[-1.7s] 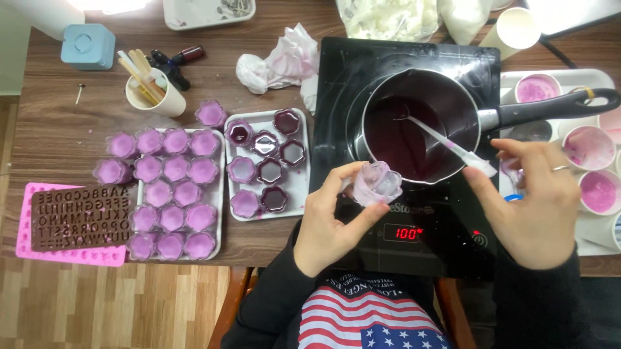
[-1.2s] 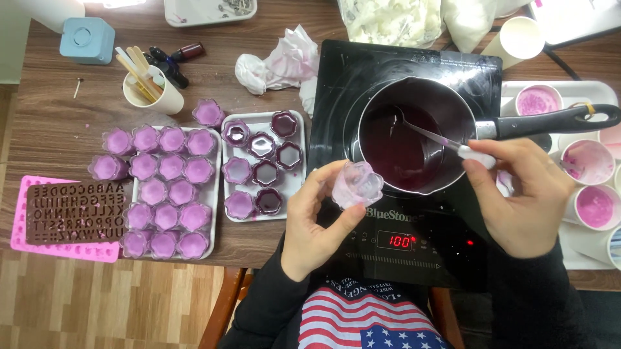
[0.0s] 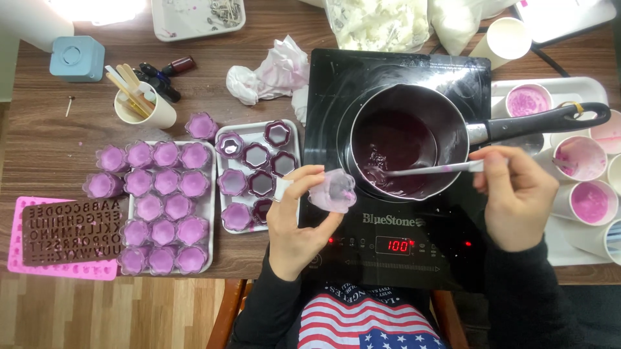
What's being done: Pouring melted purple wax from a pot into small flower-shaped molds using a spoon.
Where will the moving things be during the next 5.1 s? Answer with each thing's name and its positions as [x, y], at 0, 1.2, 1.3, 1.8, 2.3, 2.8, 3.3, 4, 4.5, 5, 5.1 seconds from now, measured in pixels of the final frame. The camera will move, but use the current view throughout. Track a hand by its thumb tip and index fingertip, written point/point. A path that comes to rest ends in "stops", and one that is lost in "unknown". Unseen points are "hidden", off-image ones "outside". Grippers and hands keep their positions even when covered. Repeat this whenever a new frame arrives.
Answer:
clear flower-shaped mold: [333, 191] [328, 187] [330, 187] [339, 185] [340, 186] [336, 190] [339, 192] [330, 179] [350, 166] [361, 158] [360, 159]
long metal spoon: [427, 171] [411, 164] [411, 163] [429, 155] [418, 193] [451, 157] [425, 140] [428, 148] [471, 139] [454, 171] [458, 171]
left hand: [342, 205]/[319, 175] [339, 201]/[316, 168] [341, 202]/[319, 170] [350, 206]/[329, 170] [351, 199]/[329, 165] [350, 202]/[325, 168] [351, 209]/[326, 175] [345, 201]/[323, 162] [362, 186]/[341, 150] [372, 182]/[350, 144] [371, 182]/[347, 143]
right hand: [489, 153]/[475, 159] [482, 166]/[467, 168] [485, 166]/[469, 168] [520, 162]/[499, 168] [525, 200]/[510, 192] [556, 172]/[534, 177] [476, 146]/[467, 147] [509, 150]/[492, 157] [579, 148]/[557, 165] [584, 189]/[553, 184] [589, 190]/[564, 197]

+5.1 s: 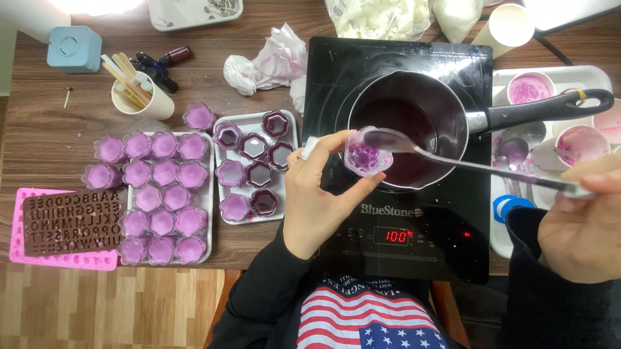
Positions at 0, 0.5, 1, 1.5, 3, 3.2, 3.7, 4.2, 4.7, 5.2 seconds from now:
clear flower-shaped mold: [368, 152] [355, 153] [357, 151] [389, 126] [402, 140] [411, 143] [435, 152] [433, 157] [434, 161] [445, 142]
long metal spoon: [470, 166] [451, 128] [433, 133] hidden [416, 128] stops
left hand: [379, 177]/[355, 136] [370, 180]/[348, 136] [370, 182]/[351, 130] [403, 159]/[380, 106] [407, 160]/[382, 123] [405, 165]/[387, 130] [412, 179]/[403, 140] [410, 184]/[396, 155] [412, 188]/[395, 164] [397, 157]/[389, 143]
right hand: [610, 189]/[581, 195] [522, 129]/[511, 131] [466, 149]/[477, 142] [410, 151]/[424, 130] [424, 166]/[443, 102] [401, 169]/[437, 94] [434, 188]/[437, 118] [433, 191]/[432, 128] [437, 197]/[429, 135] [441, 175]/[446, 114]

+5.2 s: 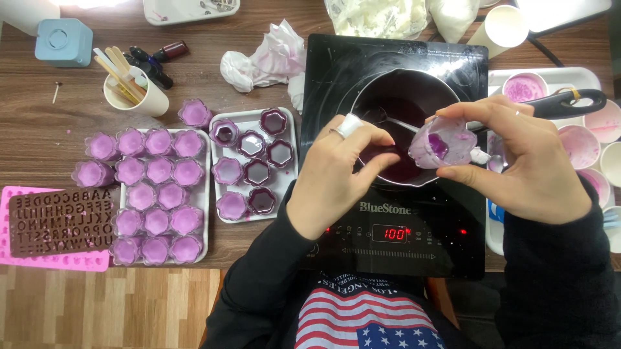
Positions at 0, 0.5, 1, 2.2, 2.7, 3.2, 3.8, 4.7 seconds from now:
clear flower-shaped mold: [442, 142] [441, 142] [432, 145] [432, 147] [441, 142] [437, 139] [437, 140] [369, 193]
left hand: [395, 158]/[387, 143] [398, 154]/[397, 137] [410, 159]/[405, 136] [405, 158]/[401, 151] [395, 154]/[385, 150] [384, 154]/[389, 147] [402, 169]/[404, 117] [376, 215]/[362, 166]
right hand: [438, 176]/[444, 115] [436, 176]/[442, 117] [427, 177]/[432, 120] [428, 182]/[431, 124] [433, 177]/[442, 117] [429, 170]/[439, 111] [428, 170]/[445, 110] [451, 156]/[476, 129]

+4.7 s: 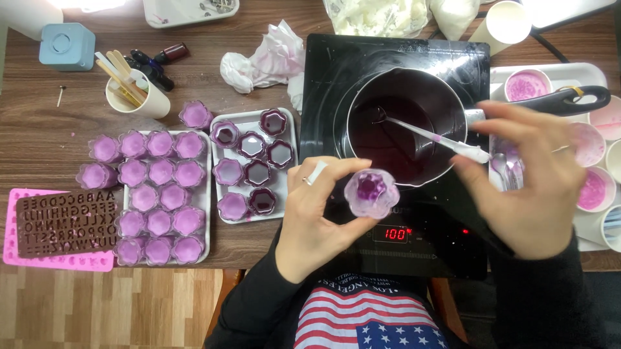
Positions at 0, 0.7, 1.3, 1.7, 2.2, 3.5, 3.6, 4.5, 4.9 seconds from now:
clear flower-shaped mold: [372, 193] [348, 193] [347, 187] [345, 183] [344, 181] [350, 183] stops
long metal spoon: [431, 137] [431, 133] [457, 128] [428, 163] [427, 152] [423, 206] [423, 206] [419, 204] [429, 207]
left hand: [379, 216]/[365, 167] [360, 219]/[341, 174] [357, 211]/[337, 168] [357, 204]/[332, 163] [356, 203]/[332, 162] [365, 202]/[341, 163] [365, 202]/[341, 164] [372, 205]/[346, 166] [366, 201]/[341, 162]
right hand: [456, 156]/[481, 128] [468, 144]/[482, 131] [506, 138]/[505, 130] [475, 160]/[471, 155] [504, 157]/[494, 162] [520, 233]/[498, 228] [526, 235]/[500, 230] [517, 230]/[489, 218] [536, 254]/[517, 236]

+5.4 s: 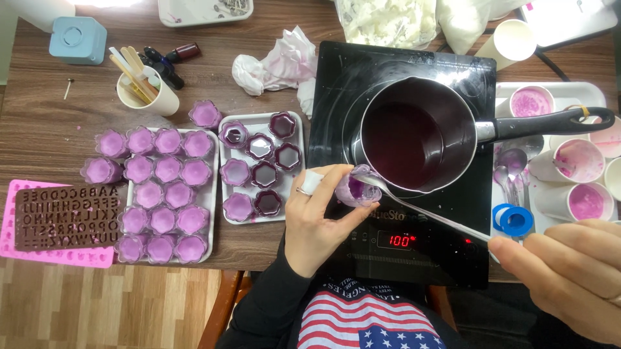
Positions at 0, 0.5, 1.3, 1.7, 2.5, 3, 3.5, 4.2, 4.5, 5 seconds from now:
clear flower-shaped mold: [358, 186] [356, 186] [355, 184] [352, 184] [339, 177] [349, 183] stops
long metal spoon: [429, 214] [428, 217] [431, 210] [427, 218] [456, 154] [443, 141] [430, 156] [428, 172] [422, 191] [464, 144]
left hand: [372, 205]/[349, 169] [371, 204]/[346, 167] [369, 200]/[345, 164] [367, 198]/[342, 164] [355, 194]/[326, 157] [362, 201]/[330, 160] [363, 199]/[332, 161] [365, 198]/[327, 154] stops
right hand: [514, 266]/[500, 246] [524, 263]/[508, 254] [530, 252]/[512, 242] [531, 275]/[516, 258] [545, 184]/[531, 185] [488, 153]/[486, 154] [502, 162]/[493, 166] [516, 172]/[502, 178] [514, 197]/[513, 193] [559, 160]/[552, 160]

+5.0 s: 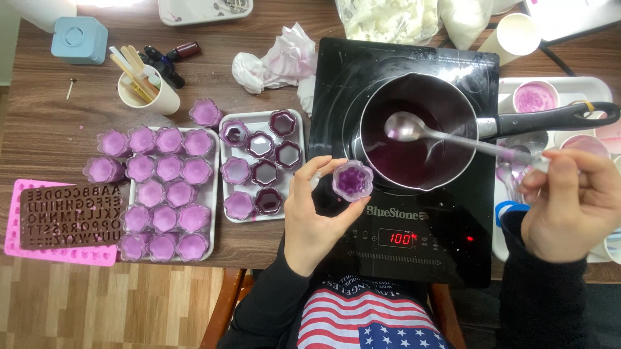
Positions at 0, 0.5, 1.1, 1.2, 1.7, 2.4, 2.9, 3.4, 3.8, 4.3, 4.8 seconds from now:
long metal spoon: [465, 142] [423, 146] [441, 146] [447, 143] [437, 171] [453, 173] [454, 128] [423, 153] [433, 146] [440, 168] [427, 200]
right hand: [562, 157]/[555, 157] [481, 147]/[478, 150] [521, 149]/[510, 156] [529, 150]/[519, 156] [531, 166]/[518, 169] [562, 182]/[549, 189] [514, 135]/[511, 137] [490, 151]/[482, 156] [510, 156]/[500, 160] [531, 172]/[517, 174] [515, 210]/[517, 210]

